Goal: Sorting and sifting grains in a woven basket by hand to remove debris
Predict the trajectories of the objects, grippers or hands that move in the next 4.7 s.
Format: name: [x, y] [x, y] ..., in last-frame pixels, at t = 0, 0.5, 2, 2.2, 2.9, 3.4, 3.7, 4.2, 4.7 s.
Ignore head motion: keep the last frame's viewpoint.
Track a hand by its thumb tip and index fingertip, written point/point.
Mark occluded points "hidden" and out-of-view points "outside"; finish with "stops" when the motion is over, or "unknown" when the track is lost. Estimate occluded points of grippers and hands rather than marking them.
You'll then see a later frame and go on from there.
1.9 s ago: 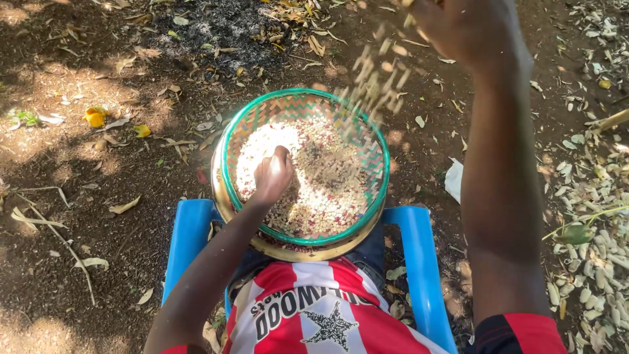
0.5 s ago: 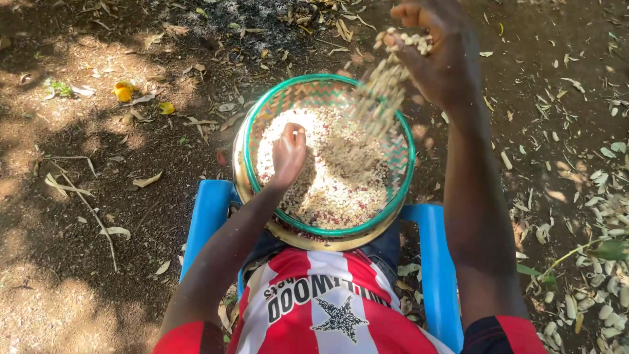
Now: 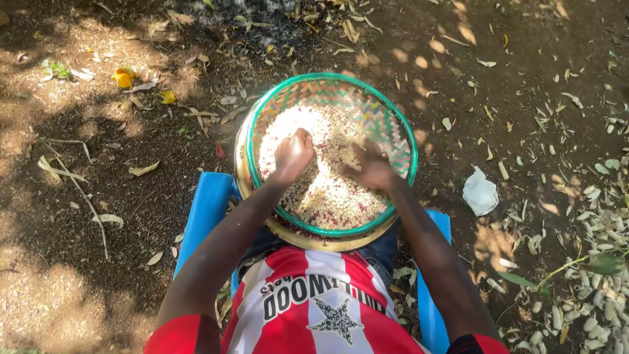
left hand: [309, 137]/[311, 139] [314, 119]/[327, 135] [317, 166]/[346, 182] [314, 167]/[343, 186] [320, 165]/[350, 188] [336, 169]/[336, 189] [323, 159]/[334, 180] [324, 166]/[335, 180] [343, 208]/[323, 228]
right hand: [339, 167]/[354, 140] [340, 168]/[348, 137] [327, 200]/[324, 194] [326, 203]/[320, 195] [329, 204]/[329, 199] [426, 163]/[431, 151] [337, 209]/[326, 198] [321, 228]/[328, 202] [328, 235]/[335, 227]

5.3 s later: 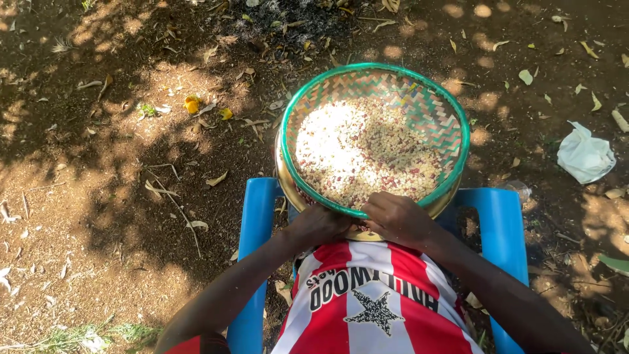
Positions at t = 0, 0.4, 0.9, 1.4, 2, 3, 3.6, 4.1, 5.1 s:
green-rimmed woven basket: [374, 141] [375, 142] [376, 144] [376, 145] [369, 150] stops
left hand: [352, 223]/[349, 220] [356, 219]/[354, 217] [355, 238]/[362, 225] [365, 251]/[357, 245] [373, 240]/[361, 233] [360, 174]/[361, 152] [374, 213]/[378, 196] [376, 210]/[375, 193] [377, 206]/[376, 189]
right hand: [365, 219]/[374, 217] [368, 219]/[376, 217] [371, 224]/[378, 222] [370, 226]/[376, 223] [389, 177]/[395, 156] [356, 222]/[357, 192] [404, 154]/[400, 145] [405, 148]/[401, 141] [408, 153]/[404, 151]

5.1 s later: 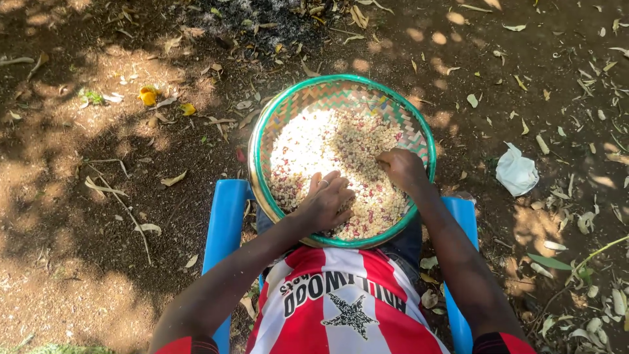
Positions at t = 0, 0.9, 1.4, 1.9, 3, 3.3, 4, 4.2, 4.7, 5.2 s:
left hand: [352, 212]/[351, 195] [353, 213]/[351, 196] [351, 212]/[350, 195] [352, 209]/[350, 194] [321, 163]/[321, 158] [330, 156]/[331, 153] [345, 155]/[346, 153] [322, 148]/[324, 136] [335, 172]/[337, 163] [341, 179]/[340, 173]
right hand: [381, 162]/[377, 160] [401, 131]/[395, 138] [351, 156]/[352, 154] [343, 161]/[343, 158] [341, 163]/[336, 160] [351, 148]/[343, 148] [356, 141]/[344, 155] [363, 140]/[355, 144] [352, 168]/[353, 166] [365, 158]/[366, 158]

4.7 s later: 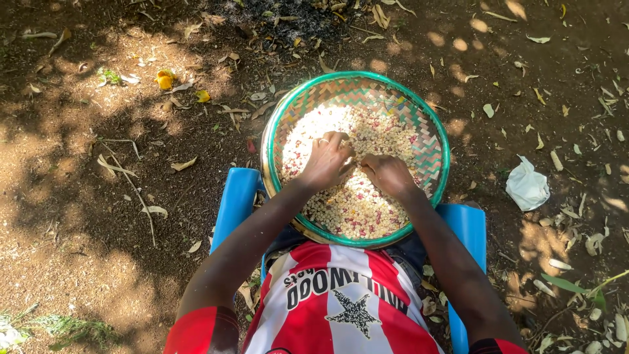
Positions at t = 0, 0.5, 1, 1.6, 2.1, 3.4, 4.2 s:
right hand: [364, 166]/[365, 164] [378, 156]/[379, 157] [381, 154]/[384, 159] [372, 168]/[372, 167] [386, 153]/[383, 152] [383, 170]/[383, 168] [374, 171]/[376, 168]

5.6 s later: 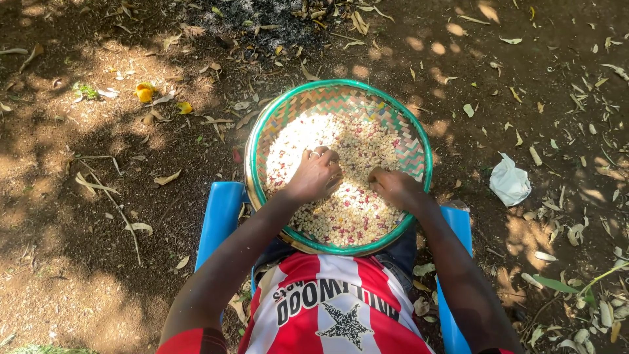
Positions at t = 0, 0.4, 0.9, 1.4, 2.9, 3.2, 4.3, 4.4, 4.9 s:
left hand: [337, 182]/[336, 176] [337, 181]/[336, 176] [336, 182]/[336, 175] [337, 183]/[336, 176] [350, 179]/[350, 175] [360, 185]/[363, 176] [327, 182]/[320, 182] [319, 186]/[315, 184] [311, 186]/[312, 185]
right hand: [373, 184]/[373, 180] [376, 176]/[375, 171] [372, 187]/[372, 182] [370, 171]/[368, 177] [365, 168]/[362, 170] [362, 163]/[361, 178] [391, 159]/[387, 158] [436, 133]/[424, 127] [365, 209]/[375, 219]

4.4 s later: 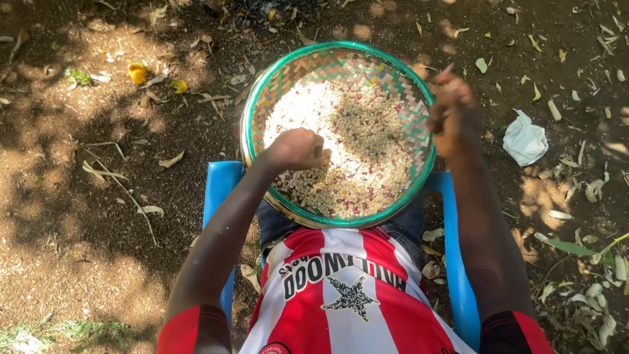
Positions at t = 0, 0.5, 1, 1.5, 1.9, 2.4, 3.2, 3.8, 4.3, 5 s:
left hand: [320, 160]/[316, 158] [312, 160]/[313, 159] [320, 158]/[315, 159] [315, 151]/[314, 149] [320, 151]/[320, 149] [319, 154]/[319, 150] [319, 142]/[322, 123] stops
right hand: [443, 93]/[430, 88] [368, 181]/[380, 191] [370, 189]/[374, 189] [390, 127]/[384, 129] [377, 151]/[371, 152] [374, 169]/[377, 165] [376, 104]/[374, 97] [389, 75]/[381, 85] [368, 108]/[375, 102] [366, 76]/[367, 83]

